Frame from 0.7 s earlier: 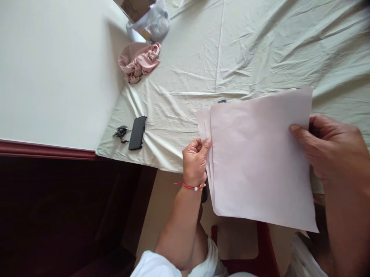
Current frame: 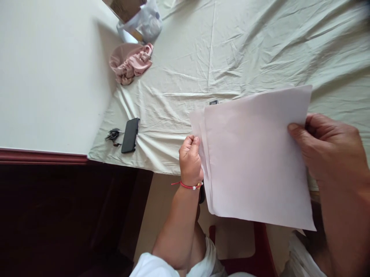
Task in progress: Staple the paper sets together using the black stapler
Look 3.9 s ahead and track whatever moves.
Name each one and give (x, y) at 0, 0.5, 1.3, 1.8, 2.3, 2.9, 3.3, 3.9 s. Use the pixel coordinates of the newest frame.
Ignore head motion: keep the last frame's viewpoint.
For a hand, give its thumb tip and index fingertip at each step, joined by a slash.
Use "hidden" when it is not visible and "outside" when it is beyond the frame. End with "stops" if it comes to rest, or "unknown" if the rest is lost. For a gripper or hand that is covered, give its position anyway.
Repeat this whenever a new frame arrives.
stack of white paper sheets: (256, 156) (253, 155) (256, 154) (257, 155) (256, 154) (250, 150) (248, 151) (251, 153)
left hand: (200, 135)/(199, 137) (206, 136)/(202, 137) (203, 135)/(202, 139) (204, 135)/(196, 134) (203, 138)/(188, 132) (200, 139)/(198, 136) (197, 136)/(197, 140) (206, 138)/(199, 143)

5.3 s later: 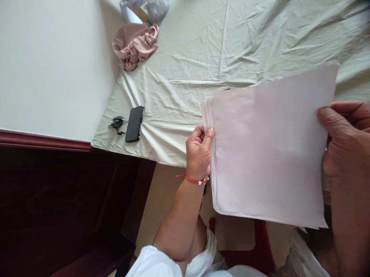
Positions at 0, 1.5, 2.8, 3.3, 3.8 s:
stack of white paper sheets: (269, 148) (266, 151) (263, 146) (275, 189) (277, 180)
left hand: (216, 127)/(213, 130) (212, 126)/(214, 140) (212, 126)/(214, 133) (224, 134)/(208, 108) (227, 135)/(211, 126)
right hand: (319, 108)/(322, 104) (310, 111)/(310, 109) (299, 124)/(290, 116) (298, 156)/(284, 144) (292, 145)/(279, 139)

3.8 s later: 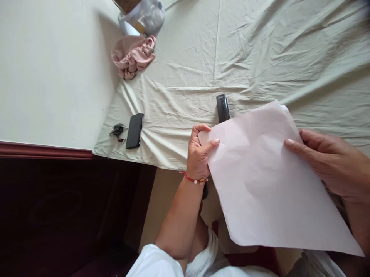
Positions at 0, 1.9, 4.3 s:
stack of white paper sheets: (271, 178) (296, 172) (287, 153)
left hand: (222, 138)/(207, 131) (231, 111)/(217, 102) (226, 109)/(224, 116)
right hand: (282, 146)/(272, 140) (311, 119)/(308, 127) (313, 112)/(304, 113)

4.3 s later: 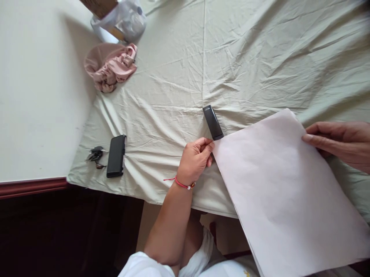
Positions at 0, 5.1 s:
stack of white paper sheets: (283, 192) (264, 170)
left hand: (217, 142)/(216, 147) (224, 140)/(219, 136)

